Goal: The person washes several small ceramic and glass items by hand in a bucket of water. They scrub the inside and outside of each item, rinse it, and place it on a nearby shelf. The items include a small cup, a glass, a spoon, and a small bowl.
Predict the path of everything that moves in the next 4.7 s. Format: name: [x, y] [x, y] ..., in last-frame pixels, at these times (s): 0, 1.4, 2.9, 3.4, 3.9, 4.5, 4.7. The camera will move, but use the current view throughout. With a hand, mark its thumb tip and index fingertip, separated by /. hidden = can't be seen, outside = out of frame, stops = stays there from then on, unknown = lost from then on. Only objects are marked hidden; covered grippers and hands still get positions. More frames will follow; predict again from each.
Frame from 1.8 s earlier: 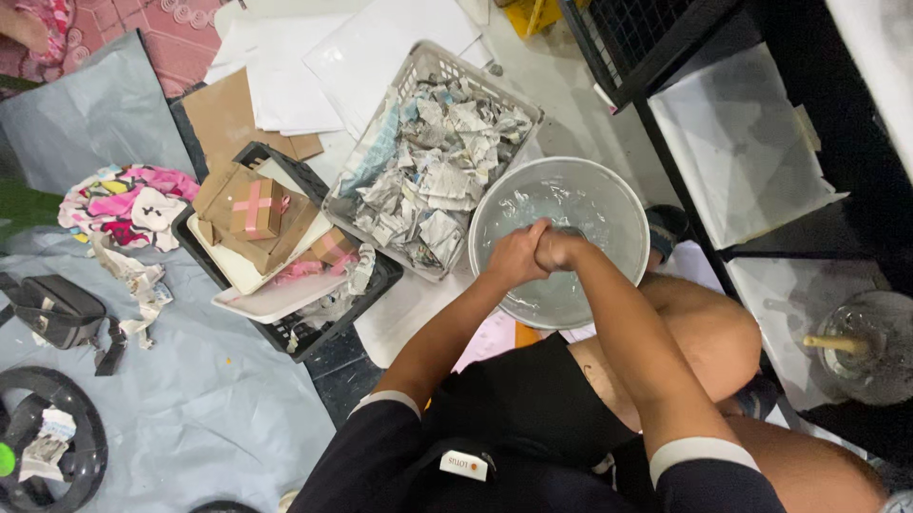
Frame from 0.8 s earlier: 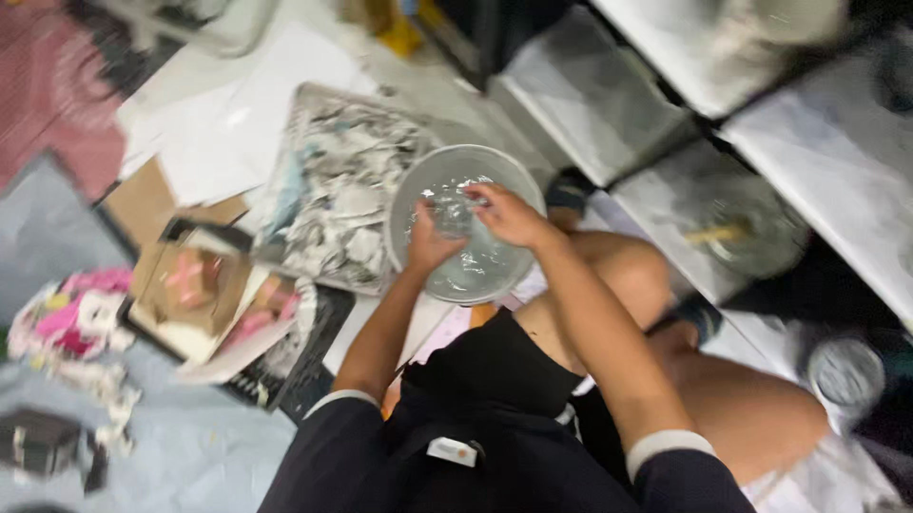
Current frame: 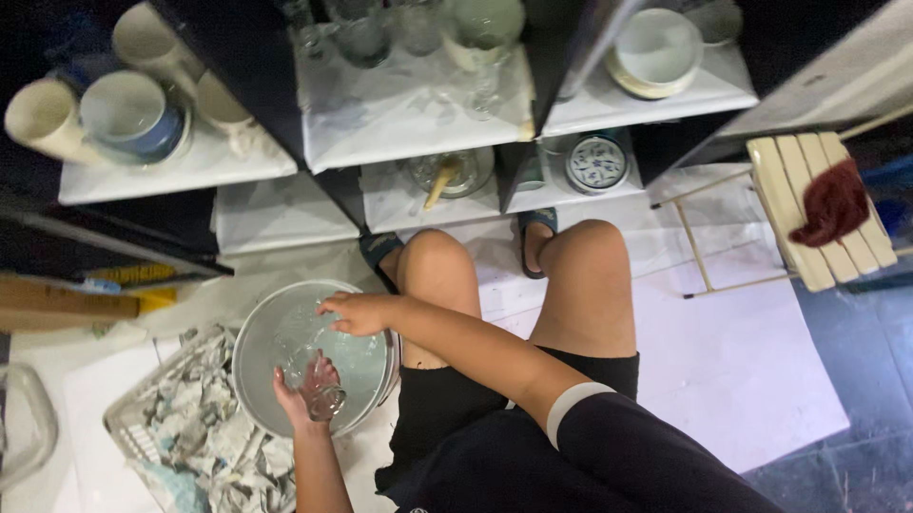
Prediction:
clear drinking glass: [317, 385] [361, 364] [337, 344] [348, 341] [347, 342] [341, 339] [338, 342]
left hand: [271, 365]/[319, 346] [346, 324]/[326, 349] [357, 348]/[310, 336] [361, 352]/[316, 338] [361, 353]/[316, 338] [355, 347]/[310, 335] [353, 346]/[305, 338]
right hand: [326, 331]/[311, 314] [351, 354]/[331, 345] [350, 342]/[346, 351] [362, 345]/[362, 352] [362, 348]/[363, 353] [354, 354]/[354, 359] [350, 358]/[350, 361]

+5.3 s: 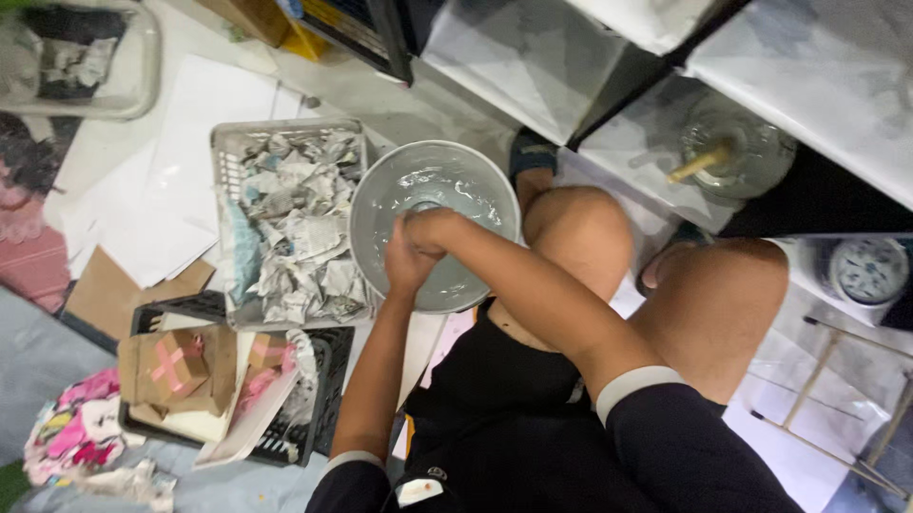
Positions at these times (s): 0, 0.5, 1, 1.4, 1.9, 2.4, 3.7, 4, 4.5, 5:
clear drinking glass: [424, 228] [413, 222] [404, 244] [397, 257] [382, 267] [394, 251] [415, 251] [421, 229] [412, 196] [472, 13]
left hand: [447, 251]/[407, 210] [437, 231]/[394, 211] [407, 215]/[408, 211] [390, 201]/[429, 227] [361, 232]/[371, 226] [369, 222]/[389, 221] [412, 219]/[412, 218] [428, 231]/[402, 208] [435, 219]/[391, 180] [495, 33]/outside
right hand: [422, 247]/[417, 248] [407, 184]/[400, 174] [415, 172]/[412, 140] [426, 183]/[424, 158] [429, 235]/[417, 203] [428, 221]/[418, 189] [431, 201]/[431, 195] [429, 197]/[430, 183] [422, 173]/[418, 138] [571, 190]/[576, 156]

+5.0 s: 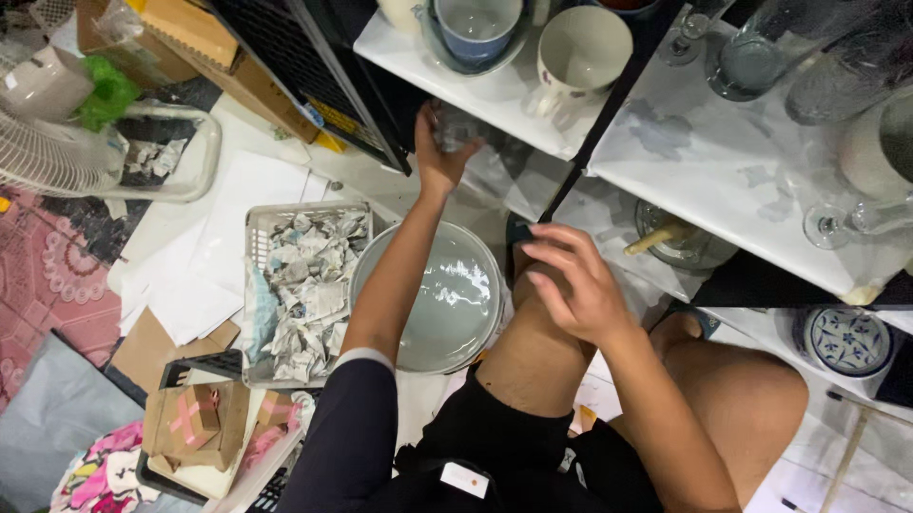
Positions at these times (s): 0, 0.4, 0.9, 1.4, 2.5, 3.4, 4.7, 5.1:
clear drinking glass: [452, 133] hidden hidden hidden hidden [471, 125] stops
cream soup spoon: [656, 238] [656, 238] [656, 238] [656, 238] [643, 238] [507, 290] [432, 303] [431, 289]
left hand: [482, 140]/[435, 97] [484, 96]/[446, 60] [458, 205]/[435, 182] [627, 280]/[639, 247] [622, 245]/[622, 237] [468, 310]/[477, 283] [448, 280]/[450, 281] [438, 264]/[442, 264]
right hand: [534, 275]/[531, 247] [554, 300]/[543, 279] [593, 337]/[585, 322] [625, 336]/[621, 314] [607, 347]/[606, 318] [528, 296]/[526, 262] [416, 313]/[414, 293] [410, 312]/[408, 300]

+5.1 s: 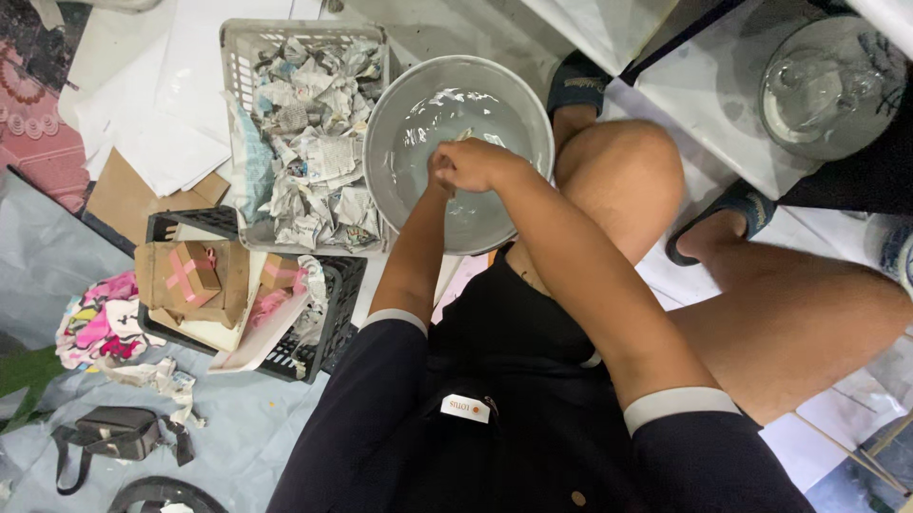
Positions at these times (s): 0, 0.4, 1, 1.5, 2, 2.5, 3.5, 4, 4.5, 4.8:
cream soup spoon: [459, 150] [443, 137] [459, 175] [473, 207] [480, 191] [478, 192] [464, 208] [463, 200] [461, 192] [447, 137]
left hand: [469, 119]/[472, 121] [446, 111]/[457, 110] [487, 128]/[489, 126] [500, 160]/[500, 156] [493, 142]/[501, 143] [498, 159]/[490, 151] [466, 120]/[469, 108] [457, 114]/[479, 111] [472, 124]/[482, 111] [445, 113]/[457, 110]
right hand: [434, 176]/[431, 162] [435, 170]/[442, 157] [430, 181]/[433, 165] [449, 189]/[451, 189] [474, 176]/[477, 169] [468, 172]/[467, 161] [424, 164]/[428, 156] [424, 170]/[419, 164] [421, 172]/[419, 164] [430, 171]/[428, 168]

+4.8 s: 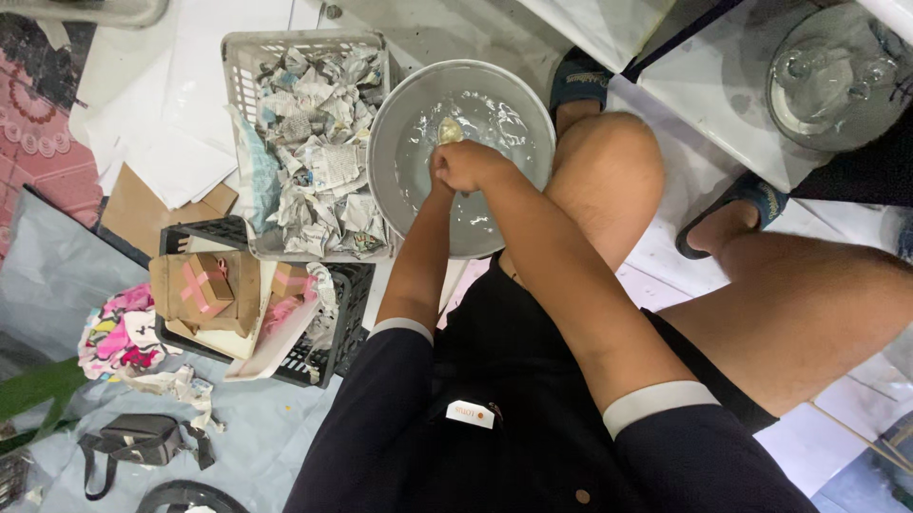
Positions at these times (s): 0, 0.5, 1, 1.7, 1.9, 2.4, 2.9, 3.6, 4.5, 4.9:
cream soup spoon: [449, 140] [450, 135] [477, 127] [420, 124] [439, 142] [452, 138] [436, 146] [472, 41] outside outside
left hand: [446, 115]/[458, 111] [485, 141]/[480, 143] [489, 142]/[486, 132] [405, 157]/[405, 123] [426, 171]/[434, 140] [436, 169]/[447, 141] [412, 179]/[430, 150] [463, 73]/[476, 83] outside [582, 19]/outside
right hand: [433, 174]/[431, 171] [434, 171]/[441, 160] [427, 174]/[430, 166] [456, 98]/[444, 76] [458, 110]/[447, 70] [476, 127]/[472, 96] [470, 122]/[470, 83] [496, 81]/[504, 40] [532, 68]/[551, 34] [685, 116]/[682, 99]

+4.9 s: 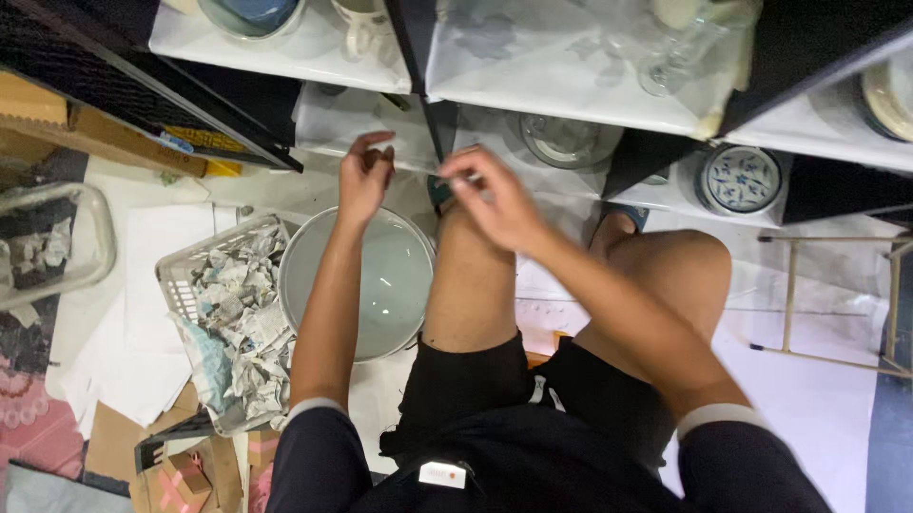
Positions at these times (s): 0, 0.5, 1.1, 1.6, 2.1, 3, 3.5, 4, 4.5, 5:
small clear glass cup: [564, 135] hidden hidden [505, 180] [332, 240] [375, 290] [369, 277] [357, 266] [372, 267] [366, 277]
left hand: [390, 152]/[394, 133] [548, 122]/[545, 95] [549, 136]/[543, 113] [520, 175]/[522, 171] [321, 234]/[352, 235] [389, 280]/[376, 288] [390, 286]/[370, 277] [374, 265]/[360, 248] [386, 272]/[368, 252] [379, 276]/[363, 259]
right hand: [457, 185]/[449, 176] [554, 183]/[558, 141] [539, 212]/[538, 161] [526, 201]/[512, 180] [376, 199]/[361, 196] [363, 256]/[360, 249] [367, 259]/[359, 255] [391, 259]/[365, 252] [407, 275]/[387, 264] [377, 287]/[381, 279]

